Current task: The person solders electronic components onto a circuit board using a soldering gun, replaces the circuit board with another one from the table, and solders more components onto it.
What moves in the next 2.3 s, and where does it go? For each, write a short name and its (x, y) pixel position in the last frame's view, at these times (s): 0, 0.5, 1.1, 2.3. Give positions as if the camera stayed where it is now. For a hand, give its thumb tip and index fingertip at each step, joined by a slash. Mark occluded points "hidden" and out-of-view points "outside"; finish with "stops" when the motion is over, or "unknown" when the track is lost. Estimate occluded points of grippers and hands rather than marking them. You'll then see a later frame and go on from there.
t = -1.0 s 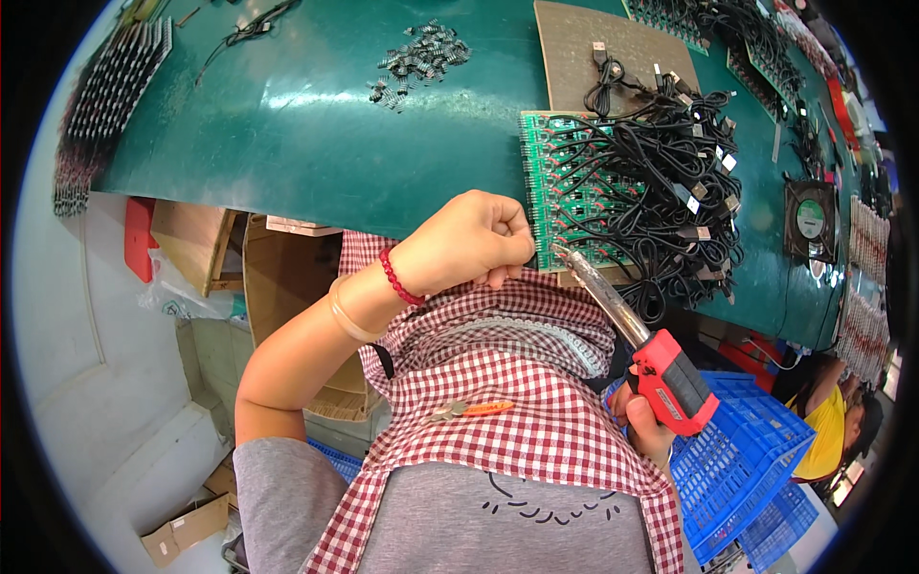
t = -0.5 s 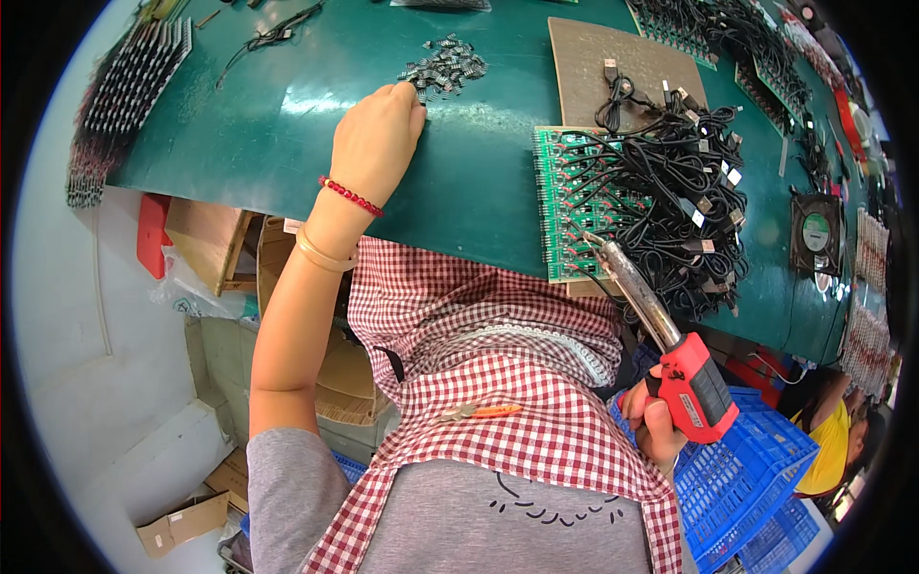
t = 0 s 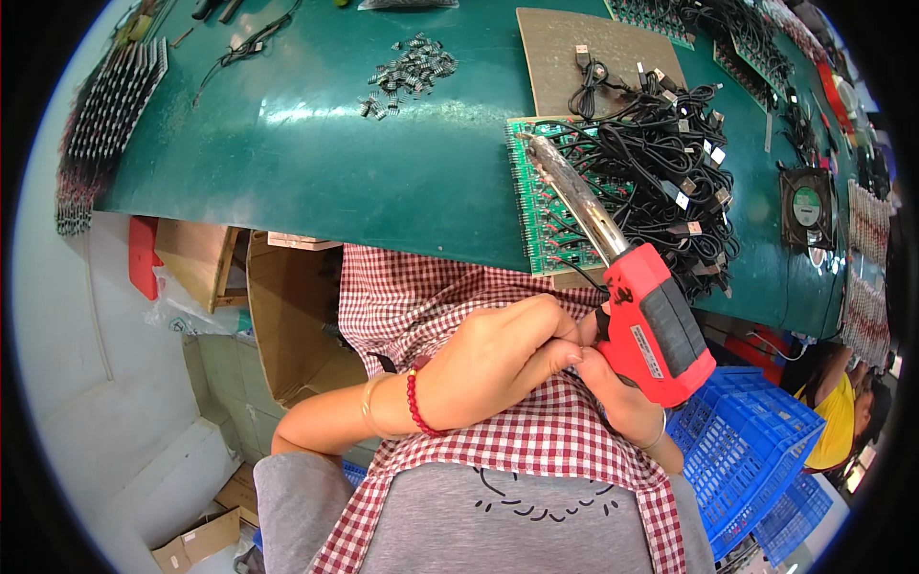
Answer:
red and black soldering gun: (640, 304) (628, 306) (671, 367) (657, 373)
small black electronic component with wire leads: hidden (563, 340) (527, 259) (528, 263)
left hand: (575, 358)/(562, 344) (554, 342)/(552, 333) (525, 261)/(518, 273) (525, 267)/(518, 274)
right hand: (578, 358)/(588, 311) (569, 357)/(589, 314) (636, 407)/(642, 359) (615, 410)/(621, 397)

